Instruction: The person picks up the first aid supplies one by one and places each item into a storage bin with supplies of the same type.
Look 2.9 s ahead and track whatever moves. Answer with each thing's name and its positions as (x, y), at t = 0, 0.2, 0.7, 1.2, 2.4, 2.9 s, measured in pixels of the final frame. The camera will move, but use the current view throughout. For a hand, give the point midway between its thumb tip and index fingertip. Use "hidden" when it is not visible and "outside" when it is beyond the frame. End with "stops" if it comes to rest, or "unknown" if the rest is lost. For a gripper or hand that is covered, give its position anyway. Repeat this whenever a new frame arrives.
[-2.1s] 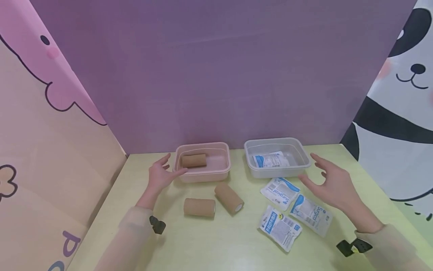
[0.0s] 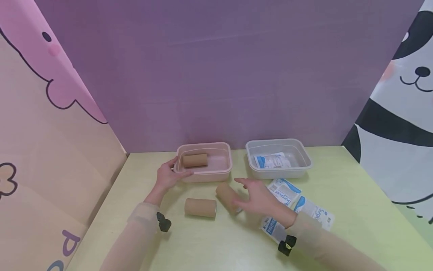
tan bandage roll: (229, 199) (229, 199) (229, 197) (231, 191) (224, 153) (220, 149)
right hand: (240, 187) (238, 190) (236, 194) (240, 189) (233, 152) (229, 149)

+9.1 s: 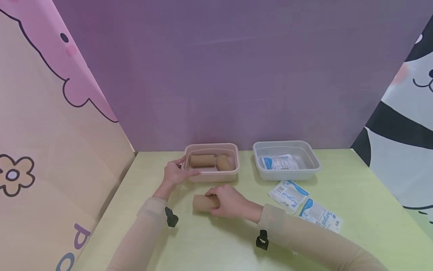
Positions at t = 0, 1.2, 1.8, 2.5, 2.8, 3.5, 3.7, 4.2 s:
tan bandage roll: (208, 203) (213, 164) (210, 160) (206, 160) (204, 162) (204, 165) stops
right hand: (217, 200) (223, 163) (220, 159) (216, 157) (214, 159) (209, 165) (210, 166) (210, 160)

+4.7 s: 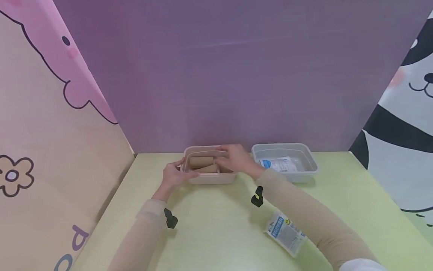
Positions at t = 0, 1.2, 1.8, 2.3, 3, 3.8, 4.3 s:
right hand: (224, 154) (262, 153) (281, 153) (297, 155) (311, 155) (311, 159) (312, 159)

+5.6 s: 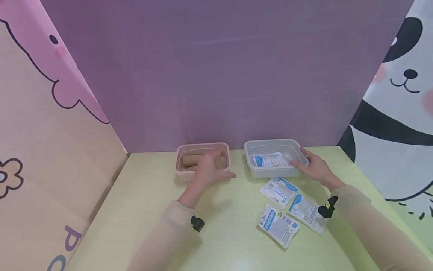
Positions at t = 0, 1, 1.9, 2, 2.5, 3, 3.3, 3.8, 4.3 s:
left hand: (238, 161) (279, 179) (297, 206) (298, 208) (297, 215) (297, 220) (298, 227) (294, 232) (289, 220)

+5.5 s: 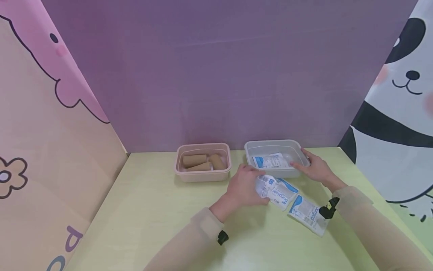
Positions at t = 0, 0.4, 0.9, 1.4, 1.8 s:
white and blue dressing packet: (262, 185) (254, 170) (244, 153) (246, 145) hidden
left hand: (273, 184) (266, 170) (256, 153) (258, 145) unknown

